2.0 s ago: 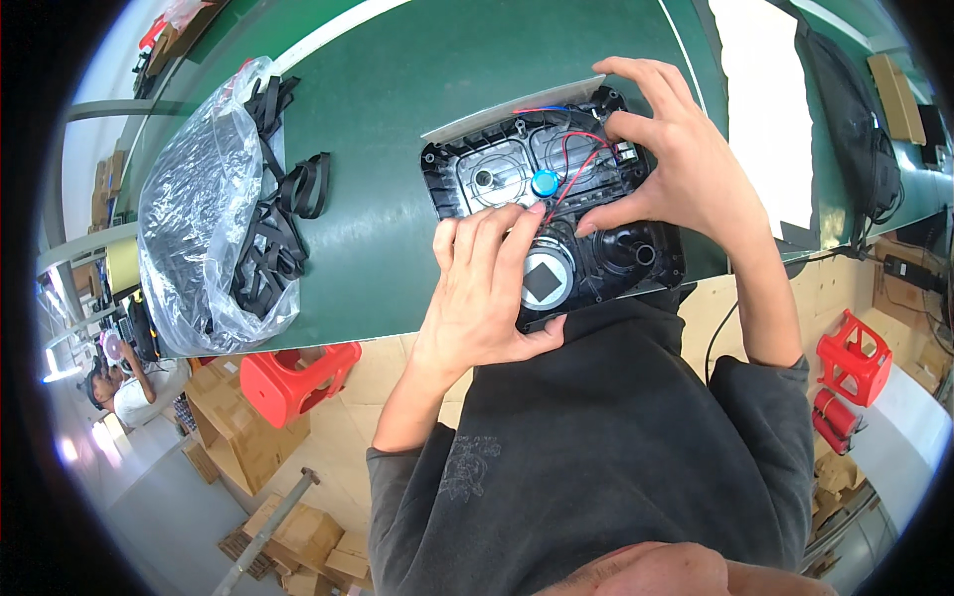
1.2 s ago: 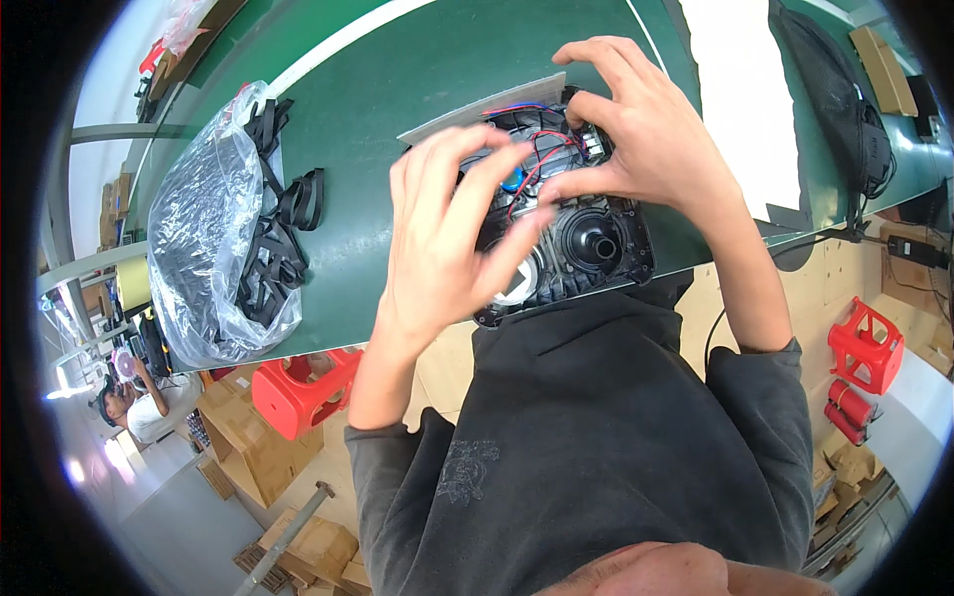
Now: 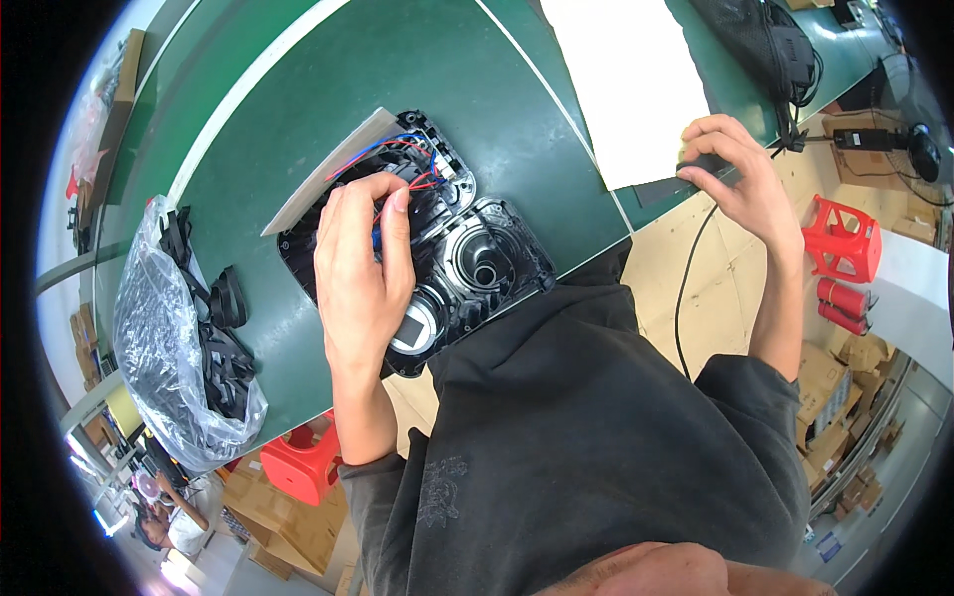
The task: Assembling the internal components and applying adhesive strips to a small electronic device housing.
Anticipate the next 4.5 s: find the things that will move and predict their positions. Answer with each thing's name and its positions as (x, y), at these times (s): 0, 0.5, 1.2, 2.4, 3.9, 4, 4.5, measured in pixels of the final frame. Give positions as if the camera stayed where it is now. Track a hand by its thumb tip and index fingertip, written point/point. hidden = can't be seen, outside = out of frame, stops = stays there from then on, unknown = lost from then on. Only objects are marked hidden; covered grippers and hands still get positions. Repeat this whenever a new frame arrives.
open black two-part device housing: (425, 238) (427, 236) (432, 237) (429, 237) (433, 237) (437, 233) (444, 227)
small black adhesive strip: (695, 165) (707, 153) (428, 188) (423, 176) (447, 175) stops
left hand: (397, 199)/(393, 192) (413, 197)/(402, 198) (409, 195)/(406, 196) (410, 192)/(404, 189) (433, 200)/(427, 183) stops
right hand: (687, 172)/(692, 154) (721, 165)/(720, 159) (453, 184)/(441, 165) (443, 176)/(432, 163) (470, 174)/(455, 163) (467, 176)/(454, 165) (480, 163)/(457, 149)

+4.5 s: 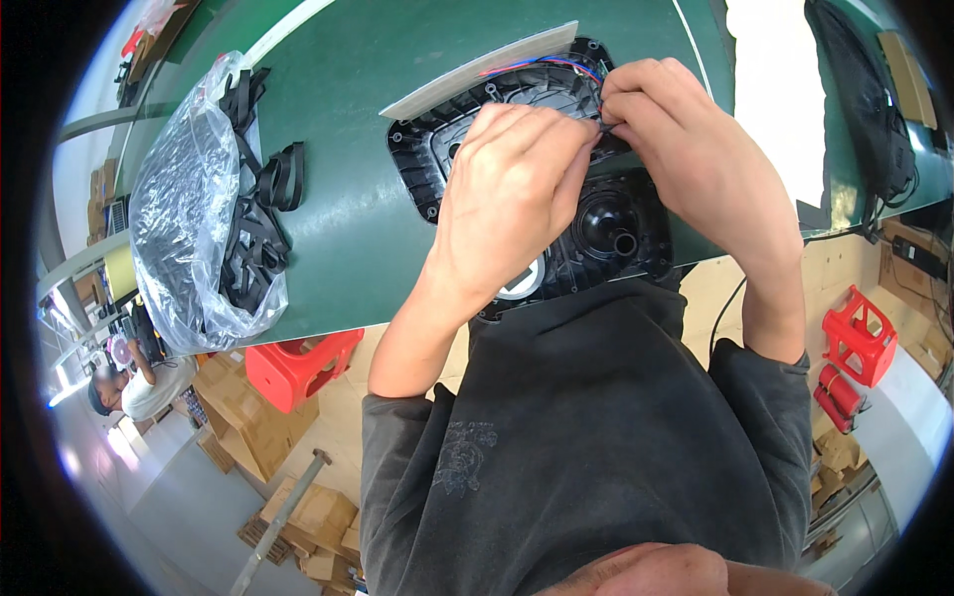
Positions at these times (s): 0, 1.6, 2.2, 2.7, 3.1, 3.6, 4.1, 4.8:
open black two-part device housing: (578, 179) (544, 181) stops
black fabric strap loop: (279, 176) (279, 176) (279, 176) (365, 57) (616, 51) (640, 36) (592, 35) (584, 43)
left hand: (583, 142)/(587, 132) (284, 195)/(274, 192) (269, 155)/(271, 143) (381, 21)/outside (534, 34)/(543, 6) (555, 102)/(546, 78) (553, 87)/(534, 83) (546, 100)/(535, 84)
right hand: (634, 133)/(620, 110) (712, 126)/(704, 104) (697, 123)/(693, 104) (615, 117)/(611, 1) (644, 68)/outside (652, 79)/(603, 0) (613, 46)/(591, 26) (600, 42)/(595, 32)

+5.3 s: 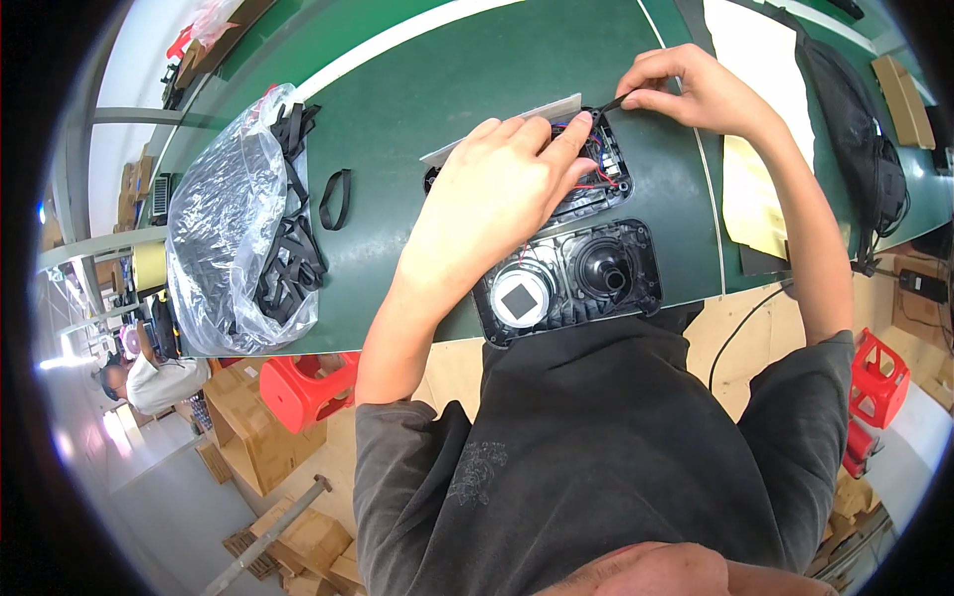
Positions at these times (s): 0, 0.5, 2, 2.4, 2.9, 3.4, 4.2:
open black two-part device housing: (553, 223) (558, 224) (555, 227) (549, 219) (526, 155) outside outside
black fabric strap loop: (613, 103) (638, 91) (657, 98) (657, 98) (513, 18) hidden hidden
left hand: (581, 167)/(588, 123) (594, 184)/(588, 113) (562, 207)/(541, 150) (493, 346)/(470, 259) (537, 283)/(499, 236) (491, 29)/(463, 13) outside
right hand: (630, 105)/(624, 94) (652, 97)/(637, 78) (665, 184)/(677, 167) (704, 460)/(735, 448) (672, 266)/(714, 284) (610, 265)/(639, 275) (611, 254)/(642, 261)

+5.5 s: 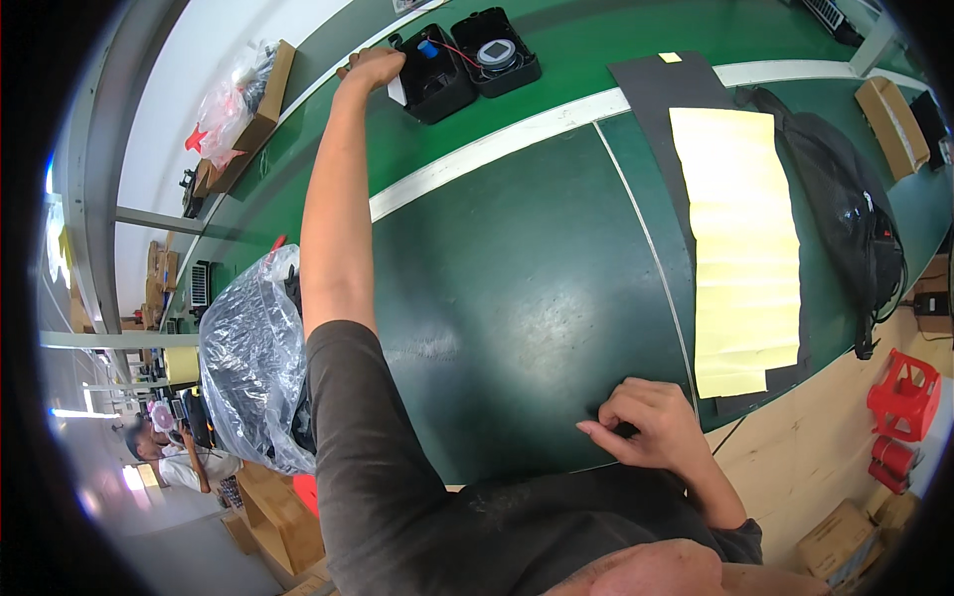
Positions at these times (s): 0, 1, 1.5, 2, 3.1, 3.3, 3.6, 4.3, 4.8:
left hand: (396, 59)/(398, 57) (411, 14)/(402, 23) (575, 173)/(566, 153) (563, 243)/(562, 214) (501, 221)/(500, 173) (509, 237)/(506, 179) (473, 283)/(468, 205) (339, 463)/(311, 372) (273, 543)/(189, 489)
right hand: (588, 424)/(616, 425) (595, 415)/(623, 418) (600, 411)/(622, 409) (548, 386)/(563, 209) (616, 502)/(782, 492) (575, 524)/(659, 553) (577, 566)/outside unknown

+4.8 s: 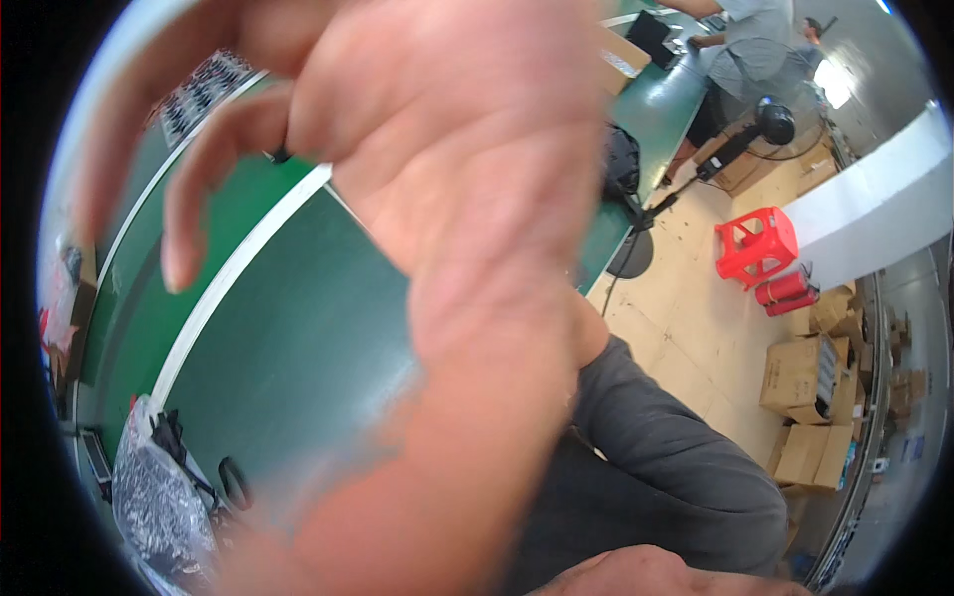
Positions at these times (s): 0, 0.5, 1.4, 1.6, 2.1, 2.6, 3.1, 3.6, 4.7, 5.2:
yellow-backed adhesive strip sheet: (473, 210) (473, 210) (479, 210) (473, 213) (443, 216) (451, 211) (445, 210) (371, 249) (351, 246) (350, 246)
black foam sheet: (384, 131) (384, 131) (384, 131) (384, 131) (384, 131) (384, 131) (384, 131) (480, 217) (514, 74) (478, 210)
right hand: (236, 548)/(77, 220) (407, 125)/(376, 102) (539, 211)/(544, 179) (521, 210)/(519, 174) (495, 209)/(475, 183) (478, 192)/(516, 170) (453, 185)/(496, 146) (461, 166)/(478, 135) (585, 16)/outside (559, 209)/(556, 176)

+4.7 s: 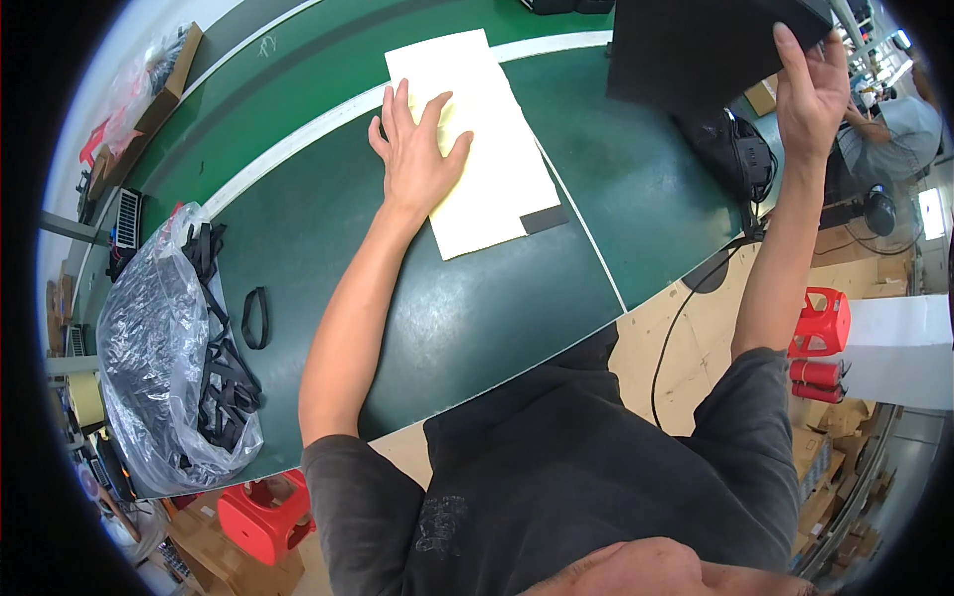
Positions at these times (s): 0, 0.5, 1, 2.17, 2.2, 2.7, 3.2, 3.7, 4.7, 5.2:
black foam sheet: (701, 52) (614, 155) (627, 162) (627, 168) (629, 176) stops
left hand: (465, 137)/(448, 96) (471, 132)/(437, 83) (613, 261)/(626, 195) (567, 279)/(576, 215) (552, 266)/(556, 202) (485, 216)/(475, 163) (477, 216)/(472, 164) stops
right hand: (769, 34)/(786, 4) (680, 188)/(685, 158) (686, 202)/(685, 185) (661, 194)/(658, 158) (661, 185)/(660, 153) (565, 107)/(565, 97) (562, 111)/(563, 101) (555, 111)/(556, 101) (594, 167)/(597, 142) (596, 161)/(596, 142)

